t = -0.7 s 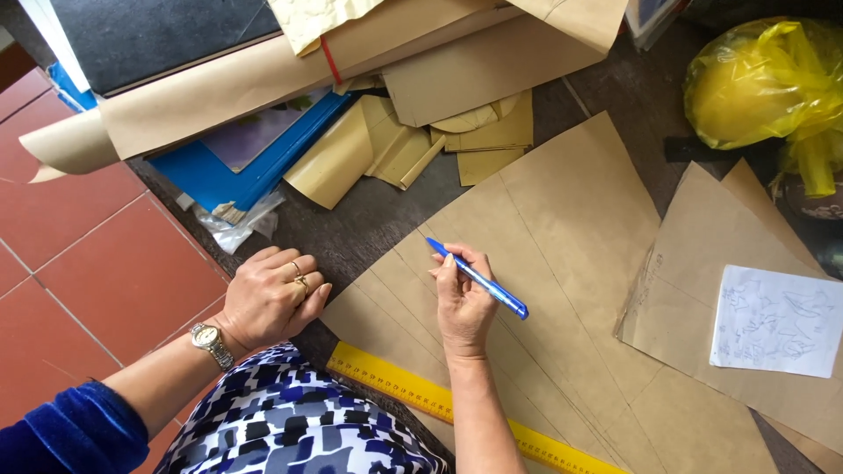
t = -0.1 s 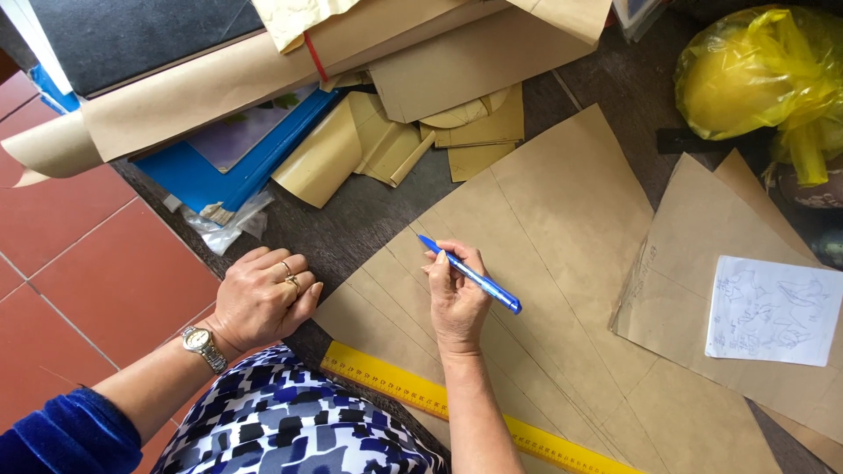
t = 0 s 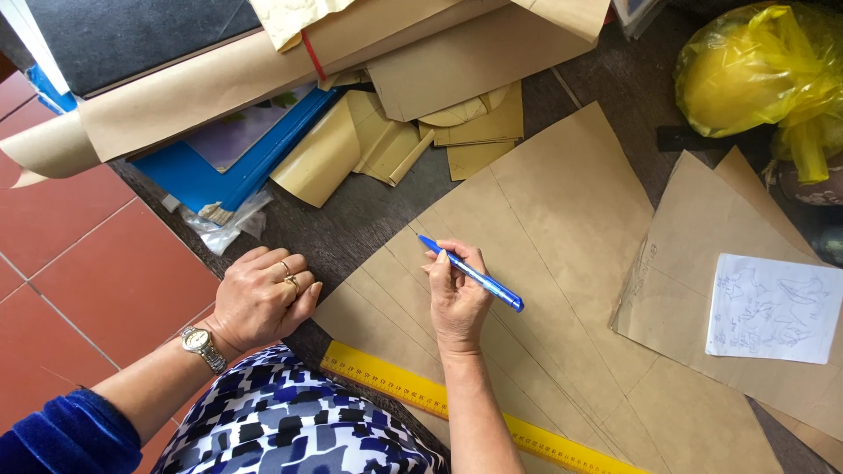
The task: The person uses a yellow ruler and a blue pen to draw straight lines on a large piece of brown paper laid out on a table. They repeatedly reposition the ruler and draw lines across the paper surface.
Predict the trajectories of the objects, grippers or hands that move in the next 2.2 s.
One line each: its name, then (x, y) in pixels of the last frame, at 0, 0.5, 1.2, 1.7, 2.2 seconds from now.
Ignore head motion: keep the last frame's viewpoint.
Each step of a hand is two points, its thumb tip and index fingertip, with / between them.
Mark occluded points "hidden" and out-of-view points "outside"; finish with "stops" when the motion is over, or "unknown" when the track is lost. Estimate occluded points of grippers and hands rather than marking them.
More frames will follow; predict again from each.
blue pen: (472, 274) (473, 273) outside outside (411, 351)
yellow ruler: (501, 427) (501, 427) (500, 467) outside outside
left hand: (320, 285)/(293, 303) (325, 287)/(297, 303) (359, 398)/(387, 361) (367, 392)/(362, 378) (364, 400)/(345, 379)
right hand: (441, 253)/(440, 243) (448, 254)/(447, 244) outside (500, 449)/(503, 424) (392, 328)/(386, 317)

